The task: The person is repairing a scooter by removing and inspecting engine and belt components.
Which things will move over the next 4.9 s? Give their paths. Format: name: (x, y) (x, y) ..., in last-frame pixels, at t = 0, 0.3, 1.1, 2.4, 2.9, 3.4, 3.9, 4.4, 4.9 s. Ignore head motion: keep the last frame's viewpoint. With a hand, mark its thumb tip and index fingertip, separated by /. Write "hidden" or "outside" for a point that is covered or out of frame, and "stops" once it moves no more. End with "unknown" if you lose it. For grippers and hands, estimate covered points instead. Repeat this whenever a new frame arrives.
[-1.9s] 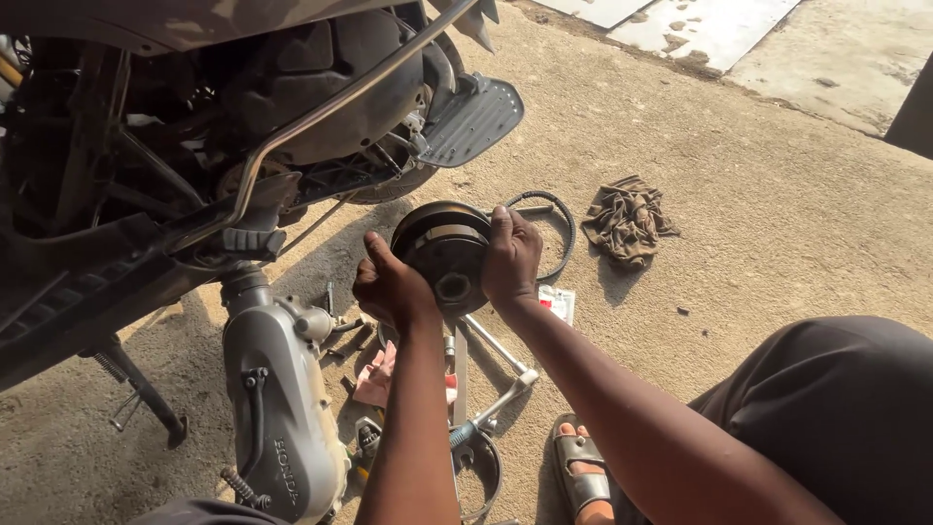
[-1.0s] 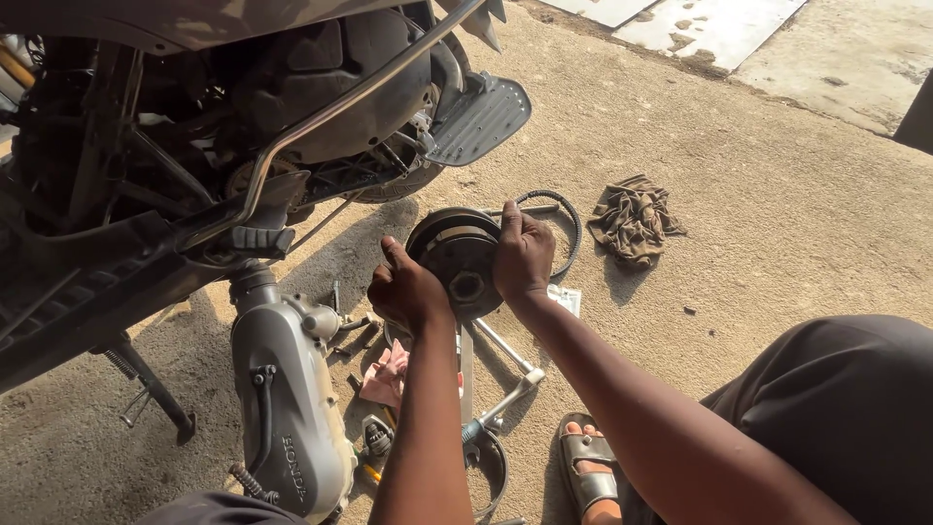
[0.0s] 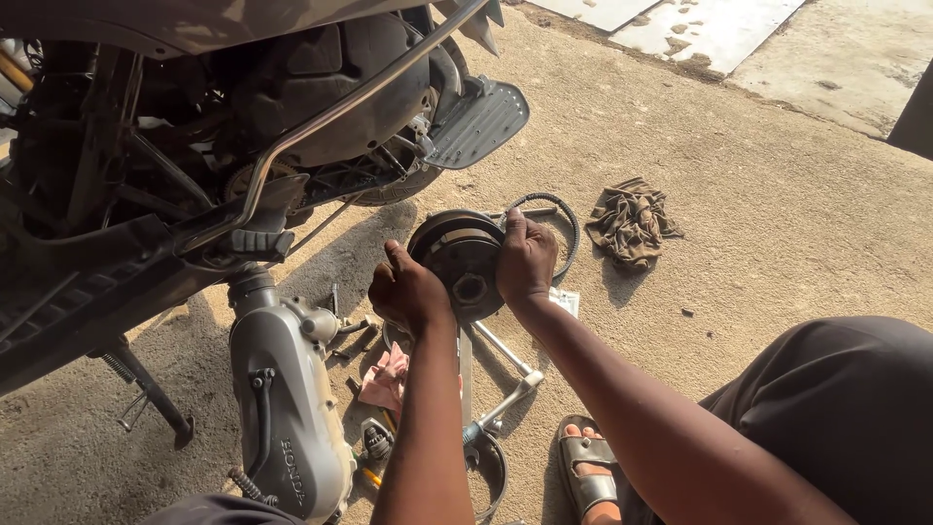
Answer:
round metal clutch pulley assembly: (461, 265) (460, 265) (461, 267) (474, 312) (484, 326) stops
pink cloth: (383, 379) (383, 379) (383, 379) (383, 379) (399, 381) (467, 360) (413, 389) (428, 440) (459, 381)
left hand: (383, 240)/(401, 266) (383, 240)/(402, 266) (383, 248)/(408, 271) (443, 321)/(456, 329) (443, 406)/(423, 379) (450, 356)/(457, 354) (390, 381)/(404, 386) (413, 393)/(417, 403) (447, 365)/(469, 380)
right hand: (516, 208)/(510, 248) (515, 209)/(506, 248) (509, 212)/(507, 245) (512, 277)/(506, 291) (516, 329)/(520, 329) (476, 395)/(465, 361) (436, 425)/(423, 390) (447, 433)/(431, 433) (460, 402)/(472, 399)

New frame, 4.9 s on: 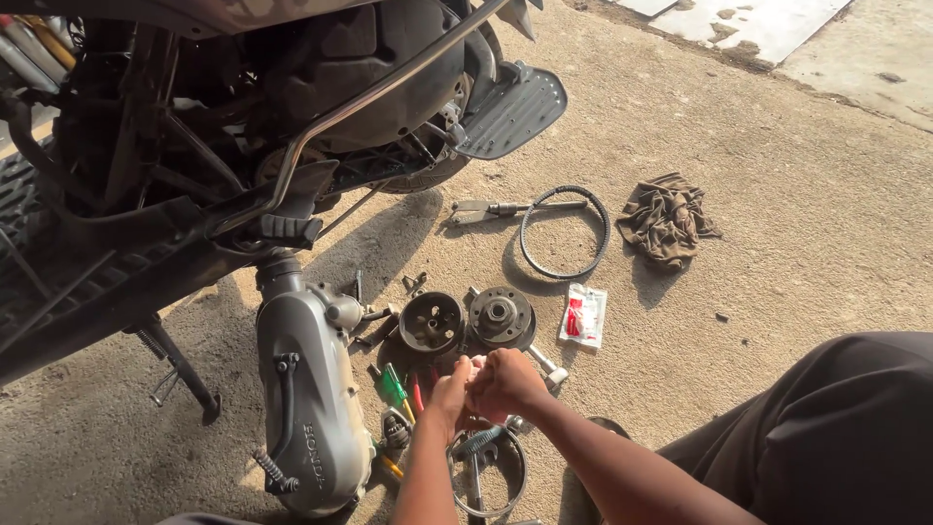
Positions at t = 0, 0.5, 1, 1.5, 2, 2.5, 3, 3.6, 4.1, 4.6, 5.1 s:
pink cloth: (475, 370) (447, 345) (440, 388) (440, 363) (425, 372) (423, 349) (450, 316) (447, 328) (435, 371) (441, 358) (432, 343)
left hand: (463, 355)/(485, 371) (460, 342)/(454, 336) (435, 358)/(442, 361) (448, 353)/(438, 350) (418, 351)/(415, 350) (424, 347)/(422, 341) (434, 317)/(444, 323) (450, 322)/(450, 320) (414, 359)/(429, 360) (420, 341)/(433, 350) (445, 341)/(437, 337)
right hand: (475, 392)/(487, 389) (455, 376)/(444, 355) (463, 376)/(438, 374) (459, 414)/(438, 368) (460, 375)/(445, 370) (446, 337)/(422, 347) (459, 331)/(449, 329) (461, 324)/(449, 335) (431, 360)/(435, 391) (455, 356)/(452, 347) (448, 388)/(437, 366)

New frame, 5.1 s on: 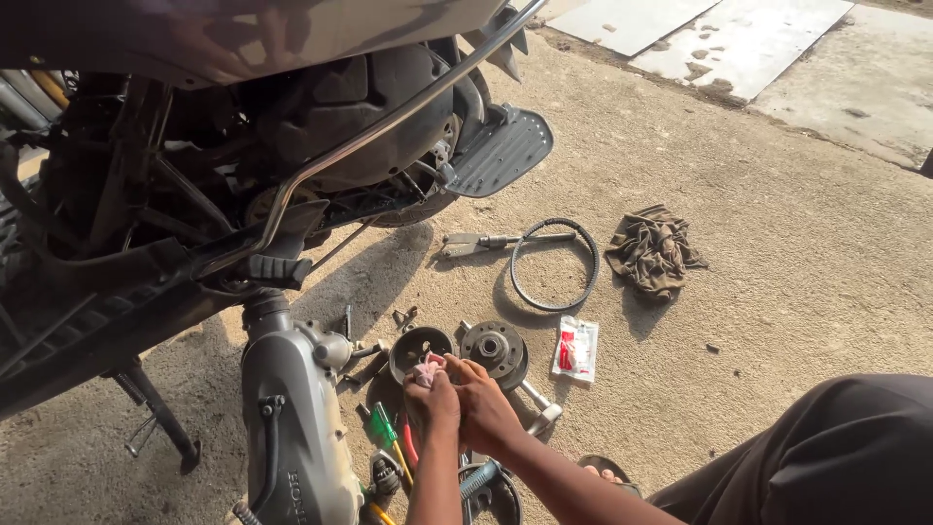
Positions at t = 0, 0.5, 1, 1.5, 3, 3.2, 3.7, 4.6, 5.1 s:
pink cloth: (429, 372) (428, 364) (417, 369) (435, 385) (447, 427) (443, 426) hidden hidden hidden
dirty brown rag: (653, 252) (653, 252) (653, 252) (653, 252) (653, 252) (653, 252) (653, 252) (572, 282) (557, 291)
left hand: (440, 368)/(433, 364) (382, 360)/(402, 364) (419, 364)/(404, 372) (411, 370)/(419, 368) (443, 401)/(427, 404) (444, 406)/(430, 409) (455, 395)/(450, 408) (476, 390)/(457, 379) (489, 385)/(461, 366)
right hand: (444, 417)/(434, 395) (445, 371)/(445, 350) (437, 366)/(416, 372) (507, 318)/(460, 331) (538, 383)/(515, 344) (535, 370)/(527, 355) (612, 296)/(621, 272) (559, 296)/(545, 286) (475, 357)/(468, 319)

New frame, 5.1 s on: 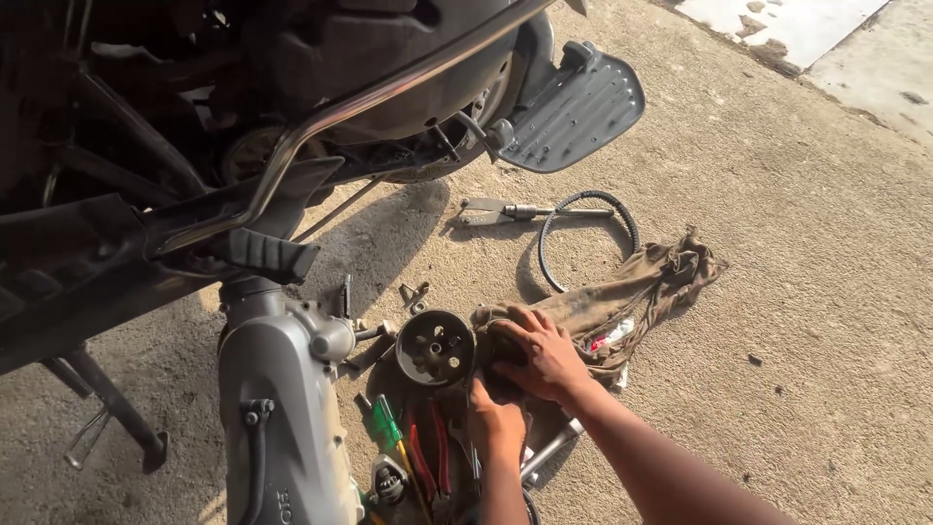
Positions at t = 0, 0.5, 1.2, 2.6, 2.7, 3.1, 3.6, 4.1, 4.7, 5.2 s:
pink cloth: hidden hidden (519, 423) (520, 456) (520, 458) (517, 432) (529, 459) (538, 446) (532, 453) (532, 456)
dirty brown rag: (612, 306) (617, 298) (642, 296) (622, 333) (623, 335) (637, 328) (621, 329) stops
left hand: (506, 398)/(474, 371) (498, 386)/(486, 370) (509, 377)/(482, 366) (499, 376)/(487, 390) (498, 377)/(487, 395) (500, 374)/(475, 373) (508, 384)/(493, 373) (505, 375)/(485, 375) (502, 395)/(484, 396) (501, 410)/(491, 400)
right hand: (498, 371)/(494, 323) (491, 336)/(503, 312) (574, 313)/(563, 302) (526, 416)/(538, 405) (526, 416)/(536, 415) (566, 361)/(572, 360) (503, 382)/(479, 368) (517, 325)/(529, 310) (552, 346)/(555, 302) (542, 388)/(530, 353)

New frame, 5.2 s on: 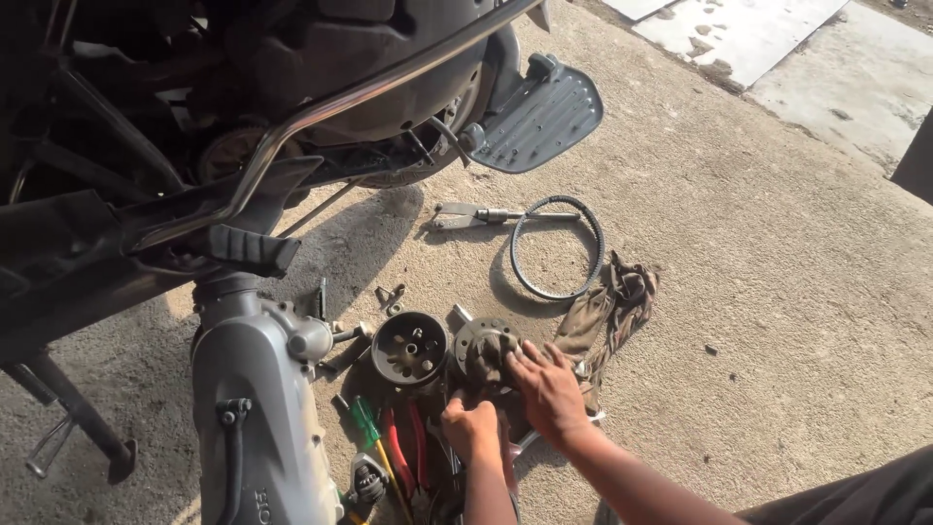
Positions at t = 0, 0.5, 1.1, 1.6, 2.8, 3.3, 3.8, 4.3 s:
pink cloth: (510, 452) (522, 455) (506, 465) (503, 448) (516, 459) (505, 447) (492, 470) (502, 458)
dirty brown rag: (595, 324) (595, 328) (590, 327) (598, 323) (584, 329) (602, 311) (593, 334) (574, 333)
left hand: (479, 409)/(469, 399) (492, 397)/(484, 384) (471, 401)/(465, 409) (484, 375)/(456, 379) (465, 390)/(482, 377) (461, 396)/(469, 396) (463, 391)/(466, 375) (463, 398)/(460, 381)
right hand: (518, 384)/(507, 351) (481, 384)/(462, 333) (486, 406)/(478, 380) (530, 359)/(511, 314) (480, 384)/(464, 340) (528, 335)/(505, 319) (518, 395)/(515, 358) (474, 378)/(457, 348)

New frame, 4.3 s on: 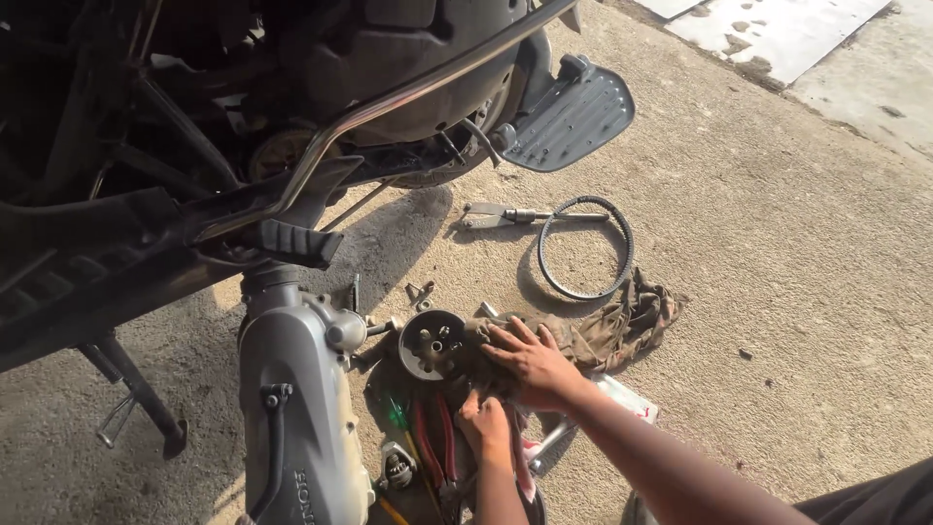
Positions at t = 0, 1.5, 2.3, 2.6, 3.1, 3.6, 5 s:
round metal clutch pulley assembly: (510, 345) (510, 345) (510, 345) (510, 345) (510, 345) (510, 345) (417, 245)
pink cloth: (526, 455) (508, 461) (503, 427) (495, 411) (479, 406) (471, 429) (498, 424)
dirty brown rag: (601, 332) (626, 332) stops
dark clutch bell with holes: (433, 346) (433, 346) (433, 346) (433, 346) (433, 346) (420, 367) (381, 385)
left hand: (488, 395)/(485, 378) (484, 410)/(486, 408) (462, 375)/(465, 372) (451, 368)/(461, 371) (434, 359)/(445, 390) (422, 392)/(438, 417) (461, 382)/(458, 390)
right hand: (502, 375)/(485, 346) (512, 343)/(526, 315) (443, 336)/(453, 326) (432, 291)/(428, 284) (434, 295)/(436, 288) (412, 355)/(405, 341) (400, 266)/(428, 213)

